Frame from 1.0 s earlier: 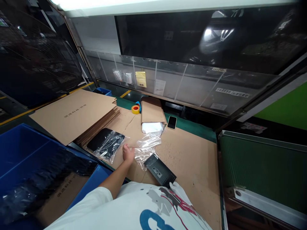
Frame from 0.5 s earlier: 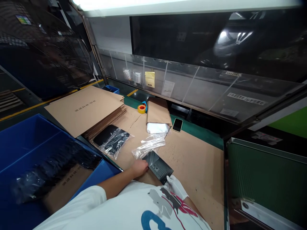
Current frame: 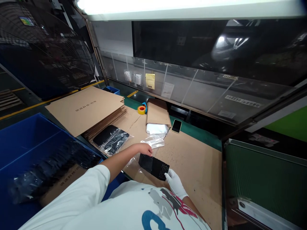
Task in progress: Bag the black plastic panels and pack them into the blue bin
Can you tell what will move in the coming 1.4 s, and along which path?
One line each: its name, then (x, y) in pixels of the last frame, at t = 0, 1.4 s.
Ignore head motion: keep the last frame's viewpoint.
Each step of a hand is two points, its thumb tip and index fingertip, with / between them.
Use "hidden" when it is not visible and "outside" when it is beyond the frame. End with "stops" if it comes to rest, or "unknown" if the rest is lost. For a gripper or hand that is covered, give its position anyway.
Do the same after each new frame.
clear plastic bag: (139, 165) (187, 124)
left hand: (151, 156)/(152, 154) (175, 166)/(172, 168)

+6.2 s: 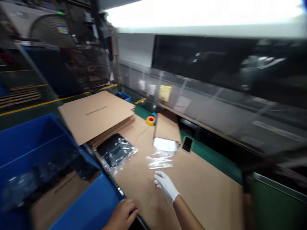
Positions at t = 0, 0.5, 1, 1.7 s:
right hand: (155, 176)/(155, 173) outside unknown

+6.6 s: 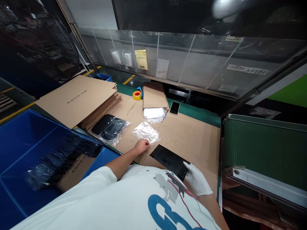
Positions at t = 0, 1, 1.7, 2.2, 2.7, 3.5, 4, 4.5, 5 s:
black plastic panel: hidden (168, 162) (162, 161) (158, 162) (159, 163) (158, 165) (160, 161) (160, 153) (160, 153)
clear plastic bag: (147, 133) (147, 134) (146, 134) (146, 137) (149, 143) (148, 142) (149, 141) (147, 144) (152, 148)
left hand: (147, 146)/(149, 146) (148, 148)/(149, 148) (148, 146)/(148, 147) (144, 149)/(146, 149) (143, 151)/(146, 151) (143, 154)/(143, 156) (144, 153)/(143, 155) (154, 154)/(154, 155) (157, 142)/(158, 142)

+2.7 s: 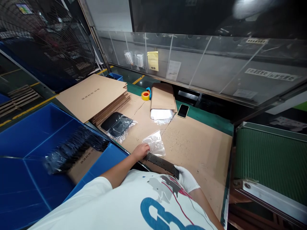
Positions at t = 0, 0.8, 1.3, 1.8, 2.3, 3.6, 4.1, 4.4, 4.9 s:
black plastic panel: (162, 164) (162, 167) (163, 162) (165, 155) (164, 155) (209, 124) (214, 129) (217, 132) (179, 148)
clear plastic bag: (154, 143) (153, 143) (154, 141) (152, 144) (157, 149) (207, 120) (225, 123) (215, 128) (179, 147)
left hand: (147, 150)/(150, 151) (147, 154)/(147, 156) (148, 153)/(147, 155) (158, 155)/(158, 156) (162, 143)/(164, 144) (187, 153)/(180, 132) (185, 135)/(182, 141) (183, 152)/(176, 156) (185, 141)/(193, 133)
right hand: (174, 167)/(173, 165) (174, 168)/(174, 167) (175, 165)/(175, 163) (172, 163)/(171, 159) (174, 161)/(173, 158) (197, 151)/(199, 143) unknown

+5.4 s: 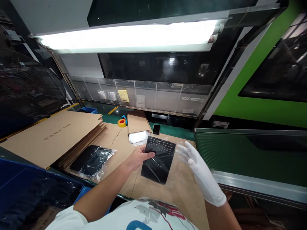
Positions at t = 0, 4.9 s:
right hand: (186, 157)/(183, 142) (253, 131)/(247, 132)

